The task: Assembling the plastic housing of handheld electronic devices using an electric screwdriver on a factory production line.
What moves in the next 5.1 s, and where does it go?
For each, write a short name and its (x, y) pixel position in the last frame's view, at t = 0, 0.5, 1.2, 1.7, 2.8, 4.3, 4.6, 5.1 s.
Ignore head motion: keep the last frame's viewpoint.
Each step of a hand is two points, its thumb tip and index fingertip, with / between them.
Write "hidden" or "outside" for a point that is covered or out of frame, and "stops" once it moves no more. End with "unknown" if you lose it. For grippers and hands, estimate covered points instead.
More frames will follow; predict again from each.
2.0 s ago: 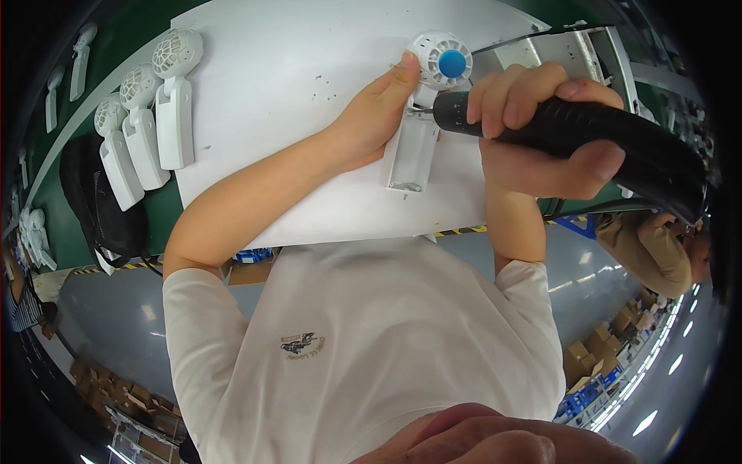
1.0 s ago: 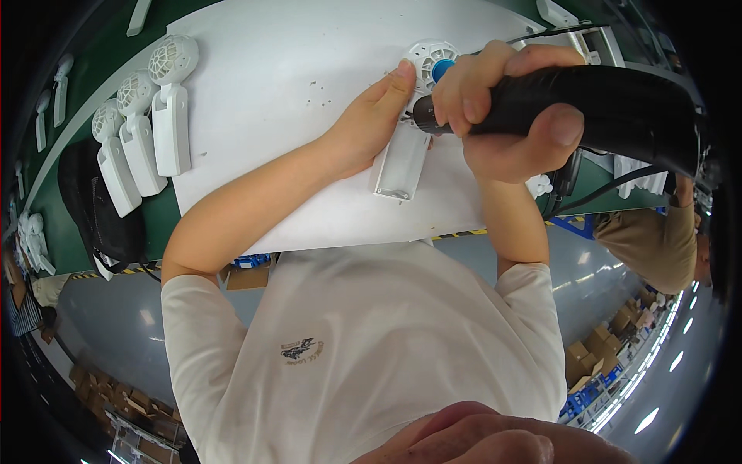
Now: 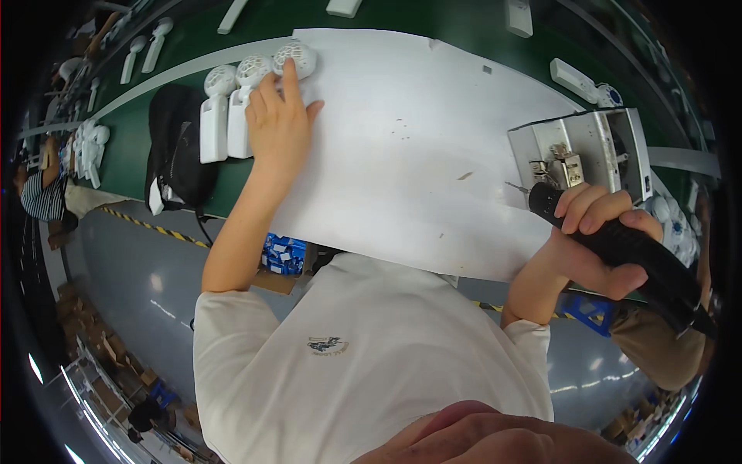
black electric screwdriver: (614, 244) (602, 268) (567, 195) (619, 242) (558, 198) (606, 257) (607, 248) (598, 250)
white handheld fan: (288, 79) (459, 151) (469, 152) (474, 151) (464, 149) outside (499, 14) (499, 14)
white handheld fan: (242, 107) (242, 107) (242, 107) (242, 107) (242, 107) (242, 107) (242, 107) (260, 85)
left hand: (317, 101)/(293, 65) (455, 129)/(451, 101) (479, 135)/(486, 132) (473, 123)/(495, 140) (478, 130)/(492, 134) (540, 21)/(527, 1) (504, 47)/(494, 16) (262, 90)/(248, 59)
right hand: (637, 297)/(637, 221) (634, 351)/(649, 258) (597, 257)/(571, 166) (635, 271)/(626, 180) (565, 252)/(539, 165) (625, 298)/(620, 229) (638, 289)/(625, 223) (628, 286)/(624, 229)

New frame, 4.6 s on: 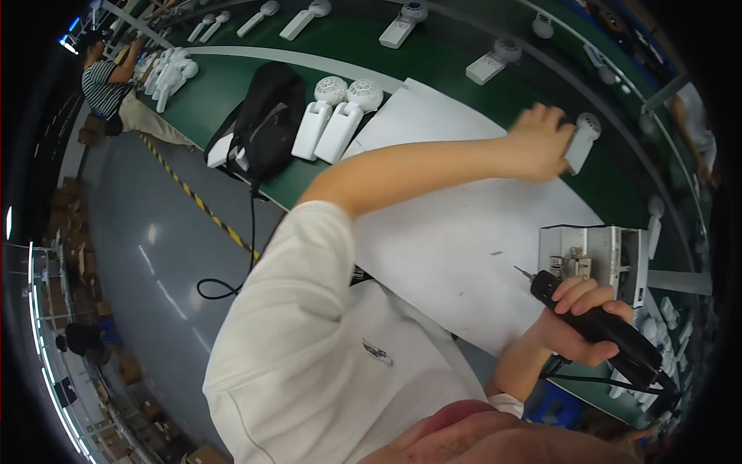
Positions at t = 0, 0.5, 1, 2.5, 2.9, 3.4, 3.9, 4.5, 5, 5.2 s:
black electric screwdriver: (597, 325) (590, 326) (625, 309) (604, 300) (582, 284) (579, 267) (627, 317) (609, 333) (582, 296) (581, 307)
white handheld fan: (347, 119) (361, 110) (496, 218) (514, 244) (515, 243) (510, 246) (516, 122) (328, 27) stops
white handheld fan: hidden hidden hidden hidden hidden hidden hidden (563, 167) (524, 230) (520, 231)
left hand: (560, 158)/(562, 130) (361, 115)/(364, 83) (514, 218)/(512, 205) (516, 201)/(534, 240) (518, 202)/(535, 238) (523, 212)/(532, 243) (540, 97)/(542, 71) (560, 169)/(555, 147) (518, 213)/(525, 229) (516, 211)/(527, 233)
right hand: (616, 360)/(615, 306) (608, 358)/(613, 311) (632, 289)/(637, 257) (614, 364)/(615, 286) (602, 329)/(597, 261) (592, 279)/(578, 233) (633, 298)/(638, 279) (622, 372)/(645, 312) (595, 354)/(608, 277) (596, 371)/(610, 291)

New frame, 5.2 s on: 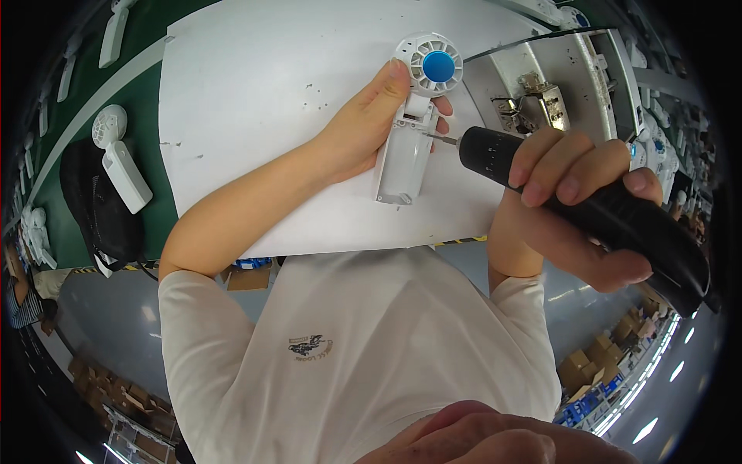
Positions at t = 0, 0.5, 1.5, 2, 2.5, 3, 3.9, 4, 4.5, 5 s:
black electric screwdriver: (591, 203) (622, 228) (636, 256) (634, 277) (627, 264) (627, 268) (597, 212) (605, 224) (635, 265) (641, 270)
white handheld fan: (118, 158) (118, 158) (118, 158) (118, 158) (118, 158) (313, 90) (417, 107) (421, 109) hidden hidden
white handheld fan: (415, 118) (445, 79) hidden hidden hidden hidden hidden hidden hidden hidden
white handheld fan: (547, 12) (547, 12) (547, 12) outside outside stops
left hand: (401, 61)/(437, 78) (412, 32)/(407, 28) (188, 81)/(169, 46) outside (179, 76)/(137, 50) (303, 43)/(328, 41) (396, 52)/(444, 80) (392, 51)/(448, 84) outside outside
right hand: (634, 304)/(646, 188) (646, 320)/(677, 234) (645, 326)/(670, 237) (628, 323)/(648, 249) (642, 336)/(670, 255) (642, 336)/(678, 268) (622, 318)/(654, 211) (624, 325)/(656, 219) (626, 321)/(649, 231) (635, 327)/(655, 235)

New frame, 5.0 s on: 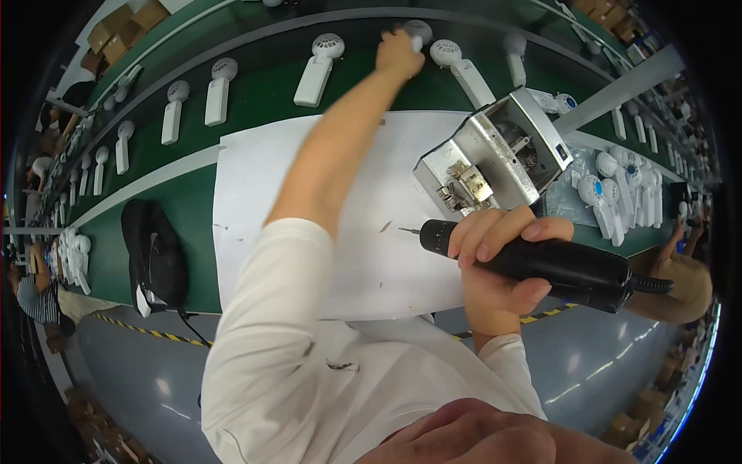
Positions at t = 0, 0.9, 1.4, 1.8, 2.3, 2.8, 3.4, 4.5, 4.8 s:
black electric screwdriver: (527, 258) (445, 217) (437, 213) (506, 198) (426, 208) (420, 199) (535, 224) (535, 247) (537, 257)
white handheld fan: (413, 41) (365, 211) (361, 211) (366, 207) (359, 210) (355, 211) (256, 86) (227, 83) (227, 83)
white handheld fan: hidden hidden hidden hidden hidden hidden (389, 93) (389, 93) (371, 85)
left hand: (416, 59)/(395, 32) (376, 181)/(390, 170) (374, 182)/(389, 177) (375, 181)/(399, 183) (373, 178)/(400, 184) (370, 182)/(396, 185) (300, 52)/(274, 43) (275, 170)/(277, 129) (374, 94)/(392, 63)
right hand: (544, 304)/(535, 229) (503, 263)/(453, 183) (485, 238)/(436, 176) (592, 271)/(549, 189) (469, 235)/(421, 180) (432, 215)/(396, 173) (513, 198)/(517, 162) (542, 296)/(525, 218) (526, 302)/(522, 228)

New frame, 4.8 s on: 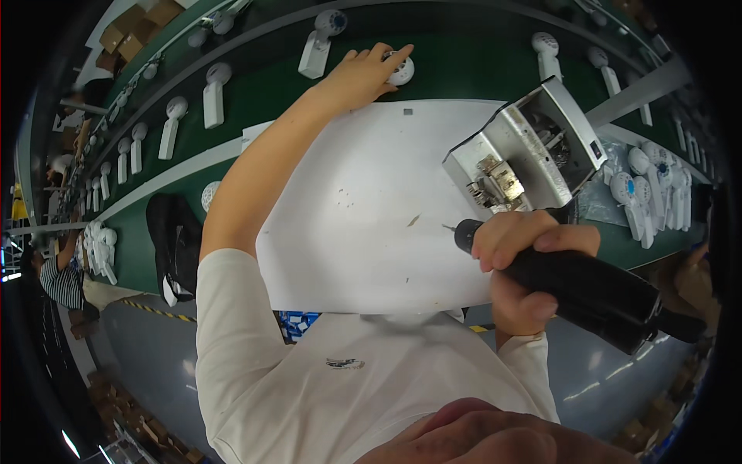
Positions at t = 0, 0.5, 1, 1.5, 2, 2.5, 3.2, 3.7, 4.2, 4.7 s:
black electric screwdriver: (562, 276) (562, 278) (550, 262) (518, 232) (480, 200) (545, 223) (469, 196) (462, 193) (555, 232) (556, 236)
white handheld fan: (211, 200) (211, 200) (211, 220) (399, 200) (397, 200) (404, 200) (403, 204) (397, 210) (277, 66) (286, 96)
white handheld fan: (386, 72) (205, 127) stops
white handheld fan: hidden hidden hidden hidden hidden hidden hidden hidden (338, 66) (373, 30)
left hand: (392, 79)/(407, 46) (416, 67)/(386, 28) (222, 208)/(203, 194) (415, 171)/(436, 176) (418, 174)/(441, 181) (424, 178)/(443, 180) (421, 173)/(448, 178) (410, 174)/(438, 182) (293, 65)/(291, 59) (389, 33)/(384, 22)
right hand: (546, 327)/(549, 240) (544, 323)/(548, 242) (546, 314)/(539, 230) (569, 292)/(541, 198) (527, 222)/(482, 168) (609, 259)/(571, 183) (516, 223)/(463, 170) (481, 202)/(435, 162) (537, 213)/(534, 174) (556, 238)/(551, 190)

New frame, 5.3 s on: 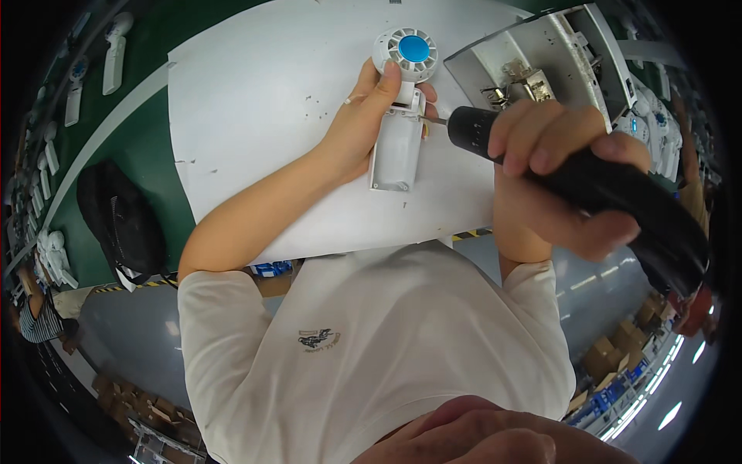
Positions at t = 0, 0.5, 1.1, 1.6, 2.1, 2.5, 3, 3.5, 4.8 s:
black electric screwdriver: (586, 180) (610, 200) (632, 153) (631, 227) (635, 230) (631, 229) (623, 269) (619, 264) (597, 191)
white handheld fan: (401, 109) (399, 110) (158, 185) outside outside outside outside outside (411, 113)
white handheld fan: hidden hidden hidden hidden hidden outside (444, 133) (380, 121) (172, 119)
left hand: (388, 64)/(409, 59) (395, 67)/(412, 61) (153, 173)/(137, 146) outside outside outside (411, 87)/(421, 53) (354, 76)/(394, 55) (402, 70)/(433, 83)
right hand: (630, 273)/(622, 157) (654, 296)/(663, 206) (666, 222)/(658, 118) (647, 279)/(648, 199) (633, 263)/(633, 188) (625, 292)/(622, 188) (635, 359)/(670, 291) (629, 356)/(669, 284) (640, 274)/(638, 175)

